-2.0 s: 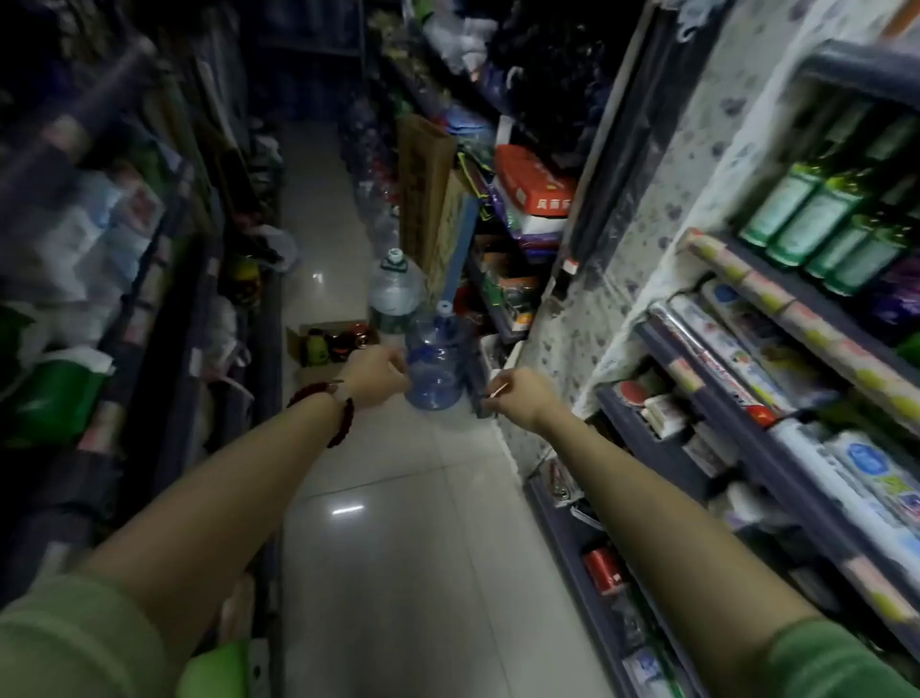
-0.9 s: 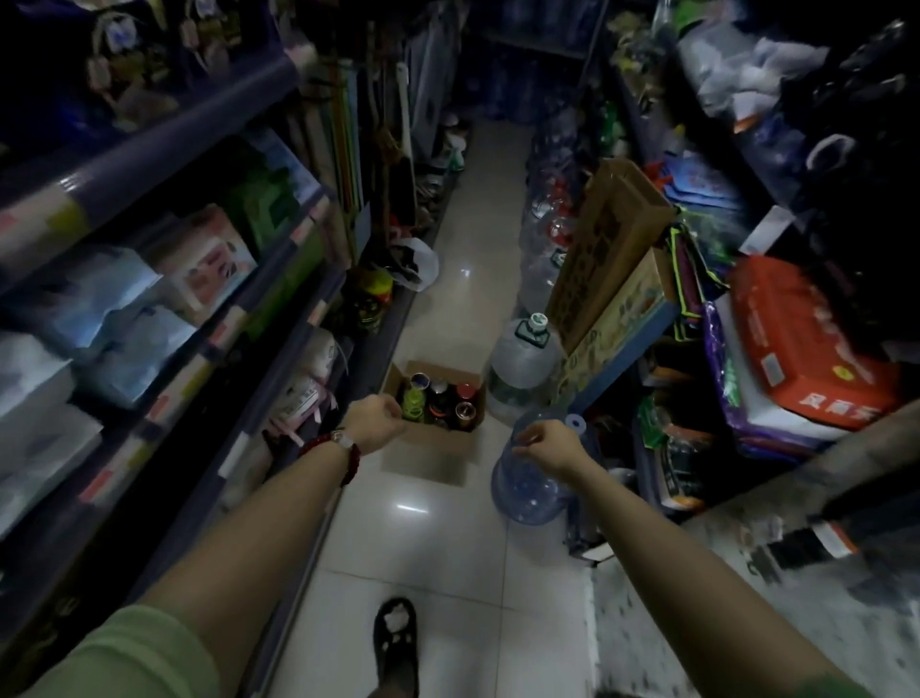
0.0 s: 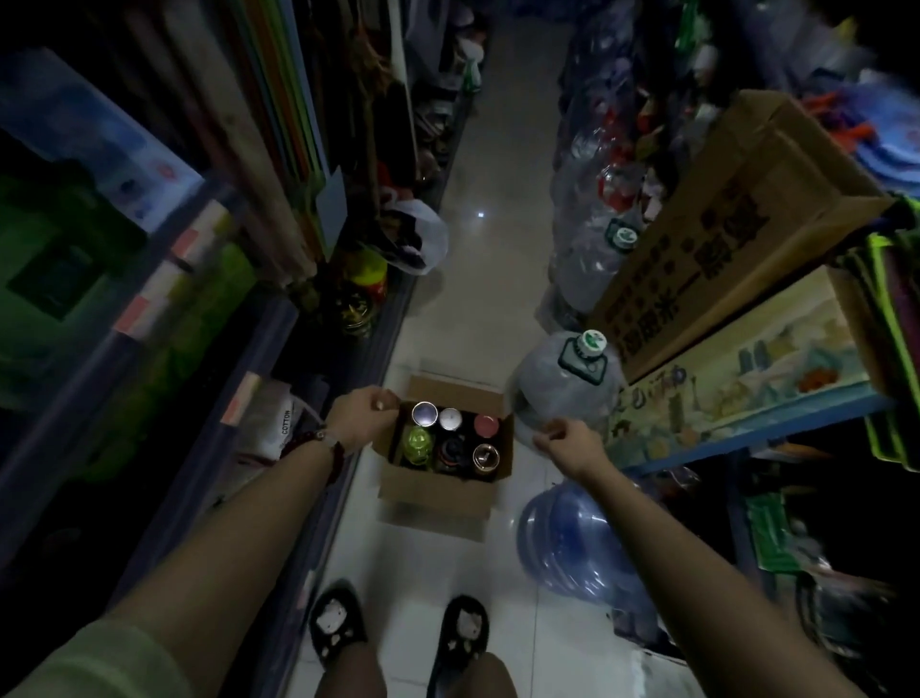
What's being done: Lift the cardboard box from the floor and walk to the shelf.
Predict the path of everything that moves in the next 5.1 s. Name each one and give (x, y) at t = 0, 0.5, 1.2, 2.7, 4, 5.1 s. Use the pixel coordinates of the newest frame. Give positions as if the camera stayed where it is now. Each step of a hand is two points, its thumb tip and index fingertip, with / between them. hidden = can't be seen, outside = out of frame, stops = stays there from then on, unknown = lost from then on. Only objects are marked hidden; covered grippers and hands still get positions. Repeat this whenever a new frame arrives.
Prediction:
open cardboard box: (446, 449) (446, 449) (442, 456) (545, 403) outside outside
green bottle with strap: (417, 445) (417, 445) (417, 445) (484, 369) outside outside
gold vacuum flask: (484, 459) (484, 459) (484, 459) (646, 420) outside outside
dark navy vacuum flask: (424, 416) (424, 416) (424, 416) (526, 316) outside hidden
red flask with black band: (486, 427) (486, 427) (486, 427) (644, 357) outside hidden
left hand: (401, 411)/(401, 408) (404, 416)/(394, 400) (390, 411)/(387, 411) (437, 280)/(427, 287) (855, 681)/(791, 650) unknown
right hand: (534, 437)/(538, 437) (488, 434)/(497, 430) (505, 434)/(508, 438) (692, 369)/(685, 385) outside unknown

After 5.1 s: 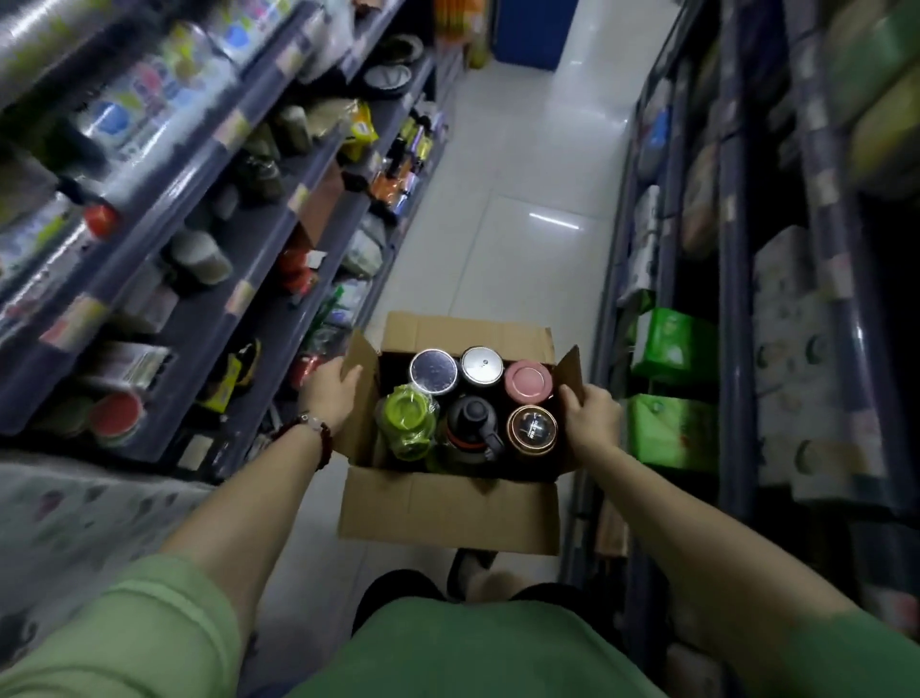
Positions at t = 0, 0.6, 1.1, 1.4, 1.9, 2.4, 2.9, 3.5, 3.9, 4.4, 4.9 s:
open cardboard box: (460, 436) (504, 291) (528, 212) (520, 171) (464, 141) (446, 153) (461, 221) (468, 295) (457, 362) (454, 423) (448, 443)
green bottle with strap: (407, 420) (461, 265) (492, 190) (484, 158) (433, 132) (439, 150) (478, 220) (506, 292) (490, 361) (482, 423) (473, 448)
gold vacuum flask: (530, 433) (566, 292) (585, 203) (571, 152) (499, 118) (453, 114) (442, 174) (424, 253) (416, 333) (419, 404) (415, 423)
dark navy vacuum flask: (433, 374) (493, 217) (519, 138) (501, 101) (435, 73) (418, 102) (446, 189) (476, 290) (467, 371) (465, 436) (461, 464)
red flask with black band: (528, 384) (574, 243) (587, 156) (562, 106) (483, 77) (424, 89) (411, 168) (404, 273) (404, 357) (412, 428) (410, 448)
left hand: (356, 364)/(354, 373) (435, 203)/(425, 209) (462, 132)/(454, 141) (446, 112)/(440, 127) (389, 95)/(385, 112) (397, 151)/(399, 170) (464, 238)/(468, 255) (531, 319)/(534, 330) (516, 388)/(518, 390) (502, 449)/(504, 453) (493, 476)/(496, 480)
right hand: (564, 386)/(565, 400) (610, 241)/(609, 259) (622, 145)/(618, 163) (597, 84)/(595, 100) (512, 48)/(515, 64) (440, 46)/(446, 60) (413, 124)/(415, 135) (383, 237)/(384, 243) (383, 335)/(386, 336) (394, 412)/(396, 410) (393, 433)/(396, 427)

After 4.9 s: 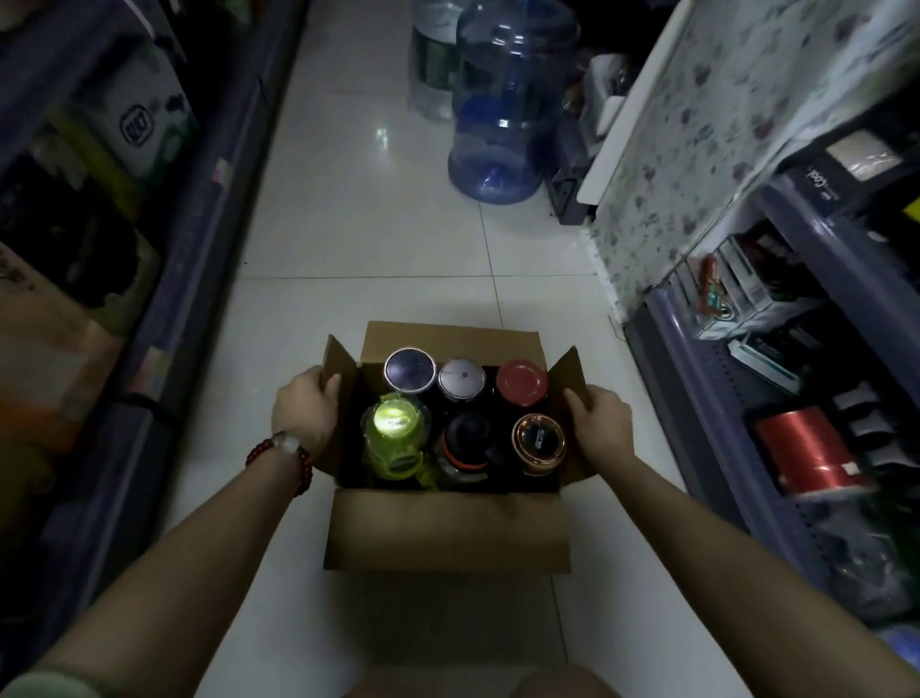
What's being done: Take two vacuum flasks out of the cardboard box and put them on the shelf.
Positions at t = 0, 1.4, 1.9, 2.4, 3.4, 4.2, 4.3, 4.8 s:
green bottle with strap: (395, 436) (403, 442) (399, 441) (416, 372) hidden hidden hidden hidden
gold vacuum flask: (536, 445) (535, 444) (537, 438) (589, 378) hidden hidden hidden hidden
left hand: (334, 372)/(329, 381) (428, 437)/(412, 392) (424, 435)/(407, 392) (453, 337)/(424, 284) unknown
right hand: (568, 389)/(569, 410) (507, 437)/(535, 412) (508, 440)/(536, 409) (557, 344)/(599, 303) unknown

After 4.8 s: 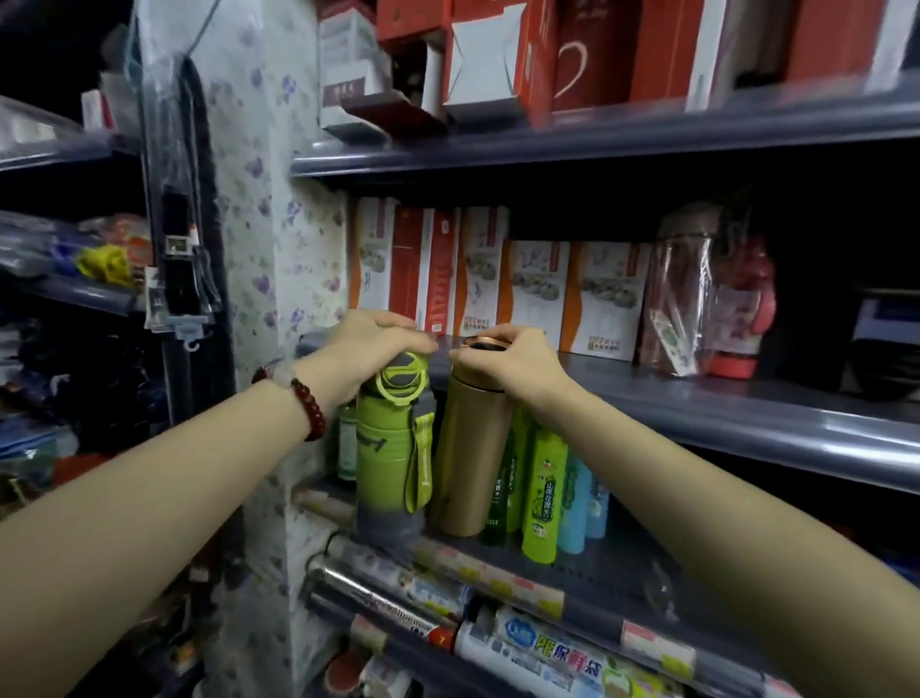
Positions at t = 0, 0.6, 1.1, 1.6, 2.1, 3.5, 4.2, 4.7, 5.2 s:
green bottle with strap: (392, 446) (421, 289) (484, 244) (515, 250) (510, 253) (505, 251) (477, 266) (456, 266) (451, 263)
gold vacuum flask: (473, 439) (493, 296) (550, 256) (580, 272) (580, 271) (565, 276) (531, 277) (507, 278) (508, 275)
left hand: (441, 347)/(427, 329) (462, 196)/(460, 178) (528, 166)/(518, 139) (557, 190)/(555, 167) (549, 182)/(553, 168) (531, 262)/(493, 176) (483, 295)/(457, 257) (461, 316)/(444, 277) (441, 332)/(425, 315)
right hand: (448, 355)/(467, 352) (466, 187)/(486, 204) (523, 166)/(548, 154) (566, 184)/(590, 170) (571, 195)/(623, 172) (548, 243)/(574, 233) (500, 299)/(546, 263) (480, 305)/(519, 284) (498, 329)/(521, 330)

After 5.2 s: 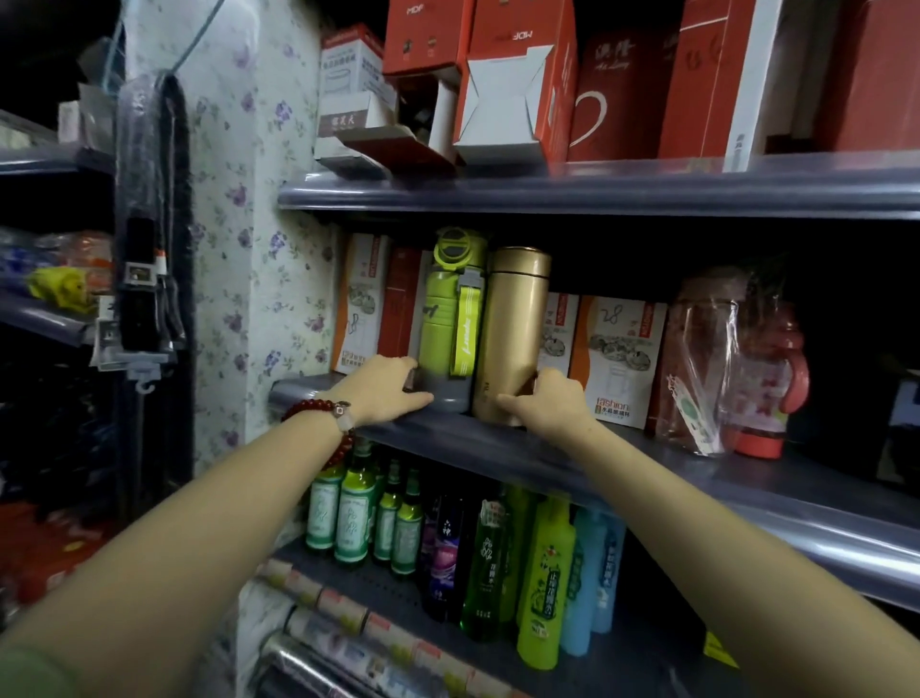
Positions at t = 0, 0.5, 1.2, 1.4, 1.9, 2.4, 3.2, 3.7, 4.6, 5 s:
left hand: (433, 393)/(415, 369) (345, 481)/(345, 461) outside outside outside outside outside outside outside outside
right hand: (498, 394)/(524, 394) (445, 464)/(448, 446) outside outside outside outside outside outside outside outside

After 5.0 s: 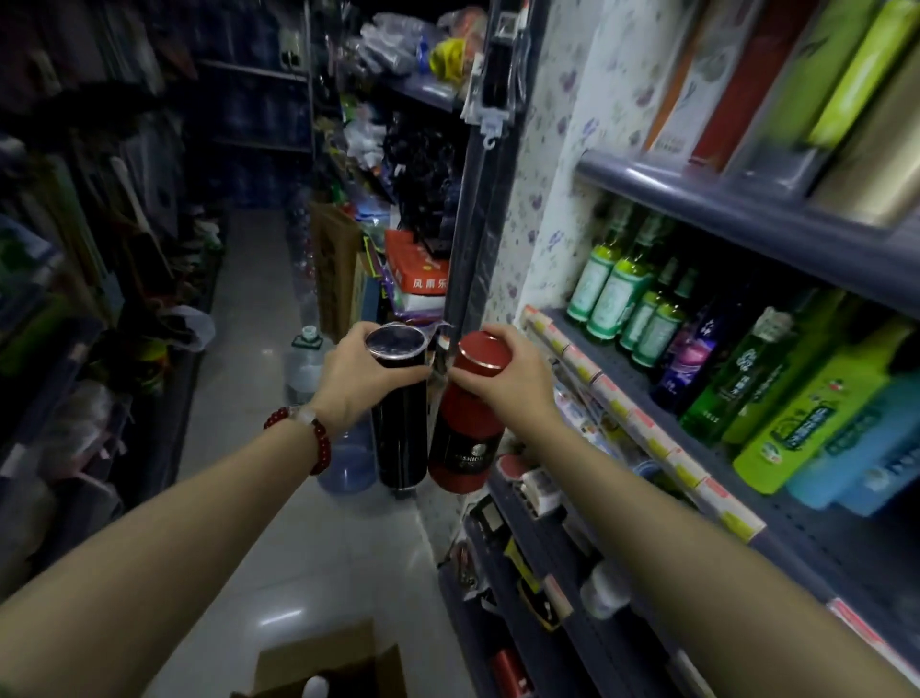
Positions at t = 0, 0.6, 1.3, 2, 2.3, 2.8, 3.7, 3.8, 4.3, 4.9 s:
dark navy vacuum flask: (398, 409) (506, 316) (835, 202) outside outside outside outside outside outside outside
red flask with black band: (470, 413) (587, 351) outside outside outside outside outside outside outside outside
left hand: (434, 370)/(396, 339) (566, 274)/(546, 234) outside outside outside outside outside outside outside (704, 261)/(705, 248)
right hand: (445, 370)/(477, 329) (588, 278)/(645, 244) outside unknown

